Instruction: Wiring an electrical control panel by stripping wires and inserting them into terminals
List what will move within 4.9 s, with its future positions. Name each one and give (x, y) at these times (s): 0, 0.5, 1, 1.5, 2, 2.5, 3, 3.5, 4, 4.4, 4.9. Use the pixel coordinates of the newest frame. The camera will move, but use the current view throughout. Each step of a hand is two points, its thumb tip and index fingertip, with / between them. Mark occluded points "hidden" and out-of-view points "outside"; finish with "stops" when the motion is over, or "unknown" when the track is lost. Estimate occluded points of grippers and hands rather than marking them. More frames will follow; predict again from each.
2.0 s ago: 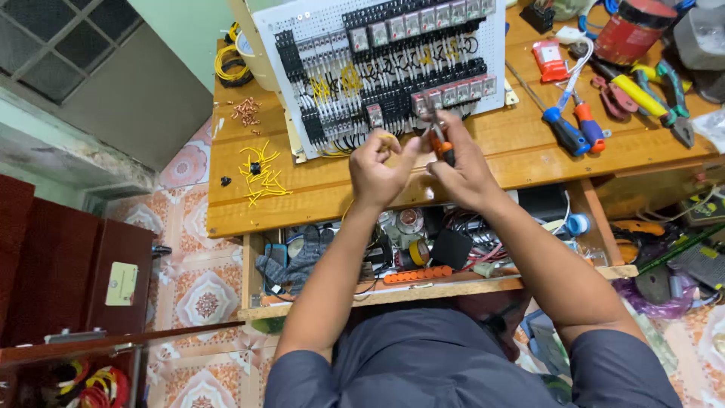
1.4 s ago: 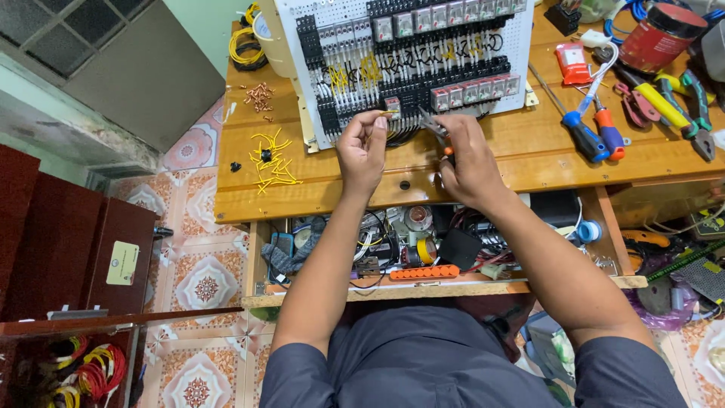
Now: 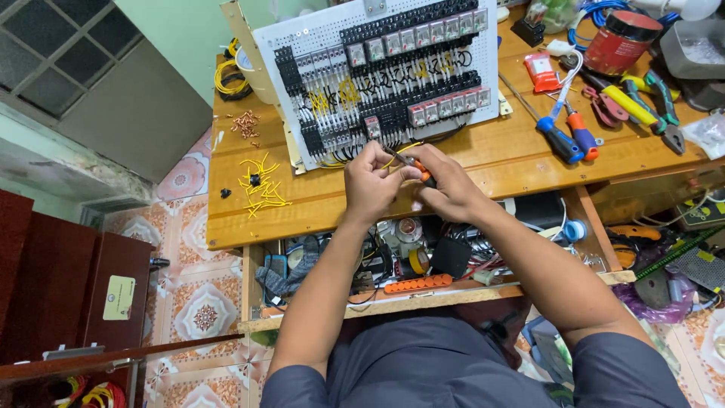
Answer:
orange-handled snips: (419, 170) (430, 154) (435, 153) (426, 172) (431, 171) (431, 171) (431, 171) (431, 171) (431, 171) (432, 177) (445, 159)
long yellow wire: (397, 154) (394, 159) (368, 126) (395, 139) (394, 185) (392, 190) (375, 167) (370, 164) (365, 161) (368, 150) (386, 132)
left hand: (421, 168)/(399, 162) (419, 159)/(393, 176) (366, 141)/(370, 133) (387, 160)/(392, 158) (390, 187)/(389, 189) (390, 186)/(391, 188) (375, 169)/(378, 170) (364, 172)/(365, 170) (352, 164)/(358, 152) (357, 151)/(359, 138) (382, 147)/(379, 130)
right hand: (420, 187)/(397, 156) (425, 183)/(411, 141) (445, 171)/(428, 138) (412, 179)/(411, 159) (392, 195)/(403, 207) (403, 208)/(417, 221) (441, 243)/(439, 248) (294, 186)/(301, 177) (443, 175)/(445, 156) (430, 196)/(429, 164) (429, 174)/(432, 155)

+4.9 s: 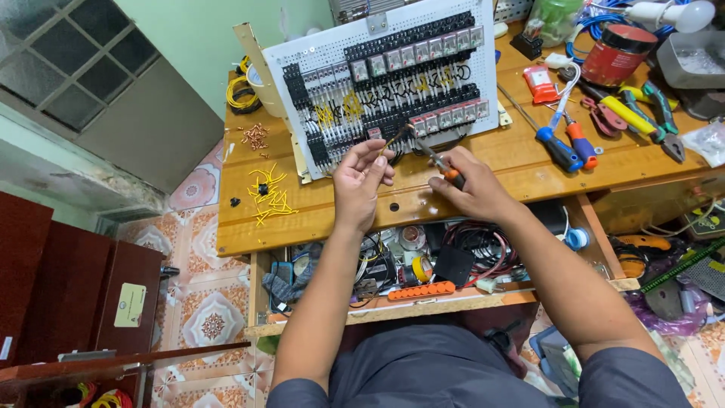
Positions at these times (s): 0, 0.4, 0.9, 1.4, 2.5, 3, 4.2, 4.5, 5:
orange-handled snips: (446, 169) (441, 183) (445, 178) (441, 173) (431, 198) (438, 191) (435, 188) (427, 197) (430, 197)
long yellow wire: (389, 143) (386, 148) (390, 147) (385, 151) (400, 177) (399, 161) (390, 160) (399, 166) (402, 170)
left hand: (385, 157)/(382, 141) (382, 155)/(382, 144) (387, 156)/(387, 147) (385, 158)/(390, 154) (420, 181)/(402, 176) (394, 169)/(407, 161) (386, 169)/(395, 160) (399, 175)/(404, 164) (416, 178)/(411, 163)
right hand: (431, 183)/(433, 164) (439, 198)/(433, 170) (431, 191)/(429, 160) (437, 187)/(437, 172) (422, 192)/(431, 198) (431, 185)/(441, 192) (428, 183)/(439, 186) (422, 191)/(433, 196) (424, 194)/(437, 196)

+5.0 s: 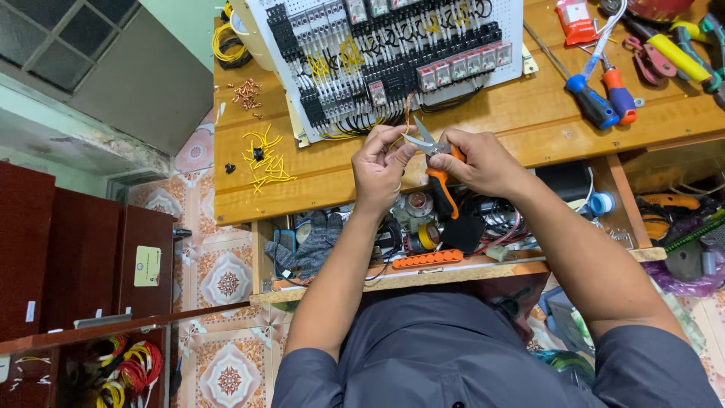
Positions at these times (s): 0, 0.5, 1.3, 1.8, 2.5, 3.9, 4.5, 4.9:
orange-handled snips: (437, 162) (434, 165) (436, 159) (435, 165) (464, 134) (447, 155) stops
long yellow wire: (404, 133) (401, 136) (411, 139) (396, 133) (397, 132) (393, 126) (385, 124) (382, 129)
left hand: (421, 142)/(416, 124) (414, 144)/(405, 129) (418, 141)/(414, 133) (405, 138)/(400, 123) (401, 135)/(403, 127) (389, 133)/(392, 126) (385, 120)/(390, 118) (378, 138)/(386, 130)
right hand: (431, 159)/(446, 160) (425, 163)/(441, 168) (430, 150)/(445, 156) (429, 162)/(447, 161) (457, 128)/(476, 130) (413, 114)/(417, 115) (289, 170)/(282, 167) (395, 100)/(397, 109)

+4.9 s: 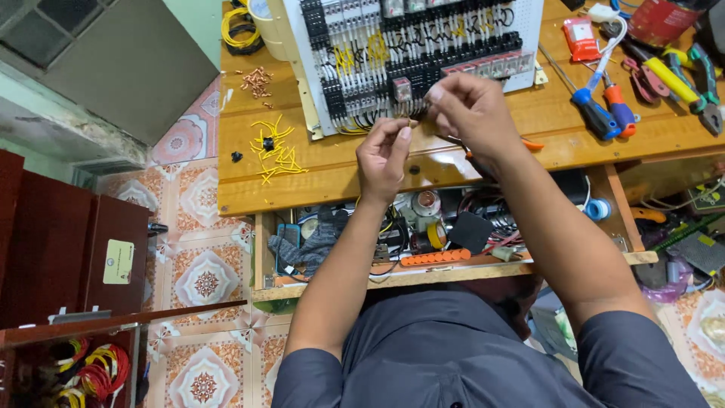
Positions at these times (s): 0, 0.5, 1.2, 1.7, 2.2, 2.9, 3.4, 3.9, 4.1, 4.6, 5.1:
long yellow wire: (410, 122) (419, 128) (418, 133) (416, 139) (416, 150) (387, 173) (433, 129) (443, 140) (446, 139) (445, 149) (439, 155)
left hand: (406, 131)/(413, 124) (417, 133)/(422, 132) (410, 134)/(416, 127) (410, 133)/(409, 135) (404, 116)/(401, 116) (337, 152)/(337, 140) (429, 131)/(430, 127) (440, 137)/(446, 139) (443, 139)/(449, 124) (446, 152)/(447, 135) (444, 166)/(441, 158)
right hand: (429, 94)/(431, 103) (420, 121)/(419, 116) (427, 127)/(425, 132) (424, 133)/(421, 141) (443, 128)/(443, 146) (455, 114)/(447, 125) (458, 117)/(454, 128) (461, 114)/(452, 127) (461, 112)/(454, 125) (455, 115)/(449, 127) (443, 129)/(439, 138)

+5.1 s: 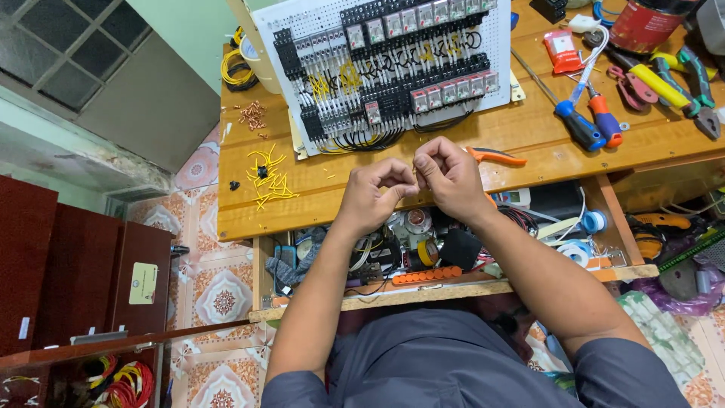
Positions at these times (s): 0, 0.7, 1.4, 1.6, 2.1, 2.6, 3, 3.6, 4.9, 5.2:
long yellow wire: (415, 178) (416, 175) (411, 175) (409, 180) (376, 150) (375, 154) (395, 176) (403, 180) stops
left hand: (420, 188)/(416, 181) (418, 179)/(410, 181) (411, 185)/(403, 180) (407, 182)/(397, 171) (376, 157)/(369, 150) (371, 158)/(368, 151) (394, 172)/(386, 154) (399, 175)/(400, 169) (390, 166)/(391, 171) (394, 166)/(394, 174)
right hand: (417, 153)/(415, 161) (435, 142)/(430, 156) (432, 163)/(424, 161) (423, 183)/(419, 155) (429, 141)/(427, 135) (418, 155)/(414, 150) (402, 172)/(399, 168) (416, 167)/(412, 170) (401, 168)/(399, 169) (402, 167)/(401, 176)

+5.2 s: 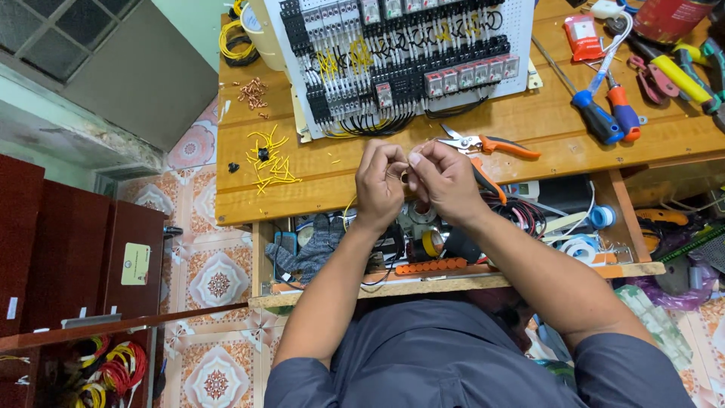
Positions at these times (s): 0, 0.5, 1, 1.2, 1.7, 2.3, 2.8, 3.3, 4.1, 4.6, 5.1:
orange-handled snips: (480, 148) (480, 148) (480, 148) (480, 148) (480, 148) (480, 148) (480, 148) (480, 148) (475, 165) (481, 159) (409, 155)
long yellow wire: (407, 170) (412, 146) (376, 166) (358, 180) (358, 187) (359, 183) (364, 179) (423, 149) (396, 136) (381, 124) (357, 123)
left hand: (403, 154)/(403, 161) (410, 155)/(399, 159) (362, 140)/(362, 138) (352, 139)/(345, 133) (310, 150)/(308, 147) (281, 154)/(287, 144) (292, 155)/(292, 155) (422, 157)/(422, 151) (388, 143)/(401, 143) (378, 141)/(386, 132) (356, 138)/(363, 128)
right hand: (411, 155)/(409, 164) (440, 132)/(436, 138) (421, 147)/(423, 151) (421, 147)/(423, 151) (436, 134)/(437, 141) (429, 138)/(433, 143) (432, 135)/(435, 141) (446, 127)/(449, 133) (466, 181)/(480, 135) (463, 175)/(471, 133) (416, 160)/(418, 149)

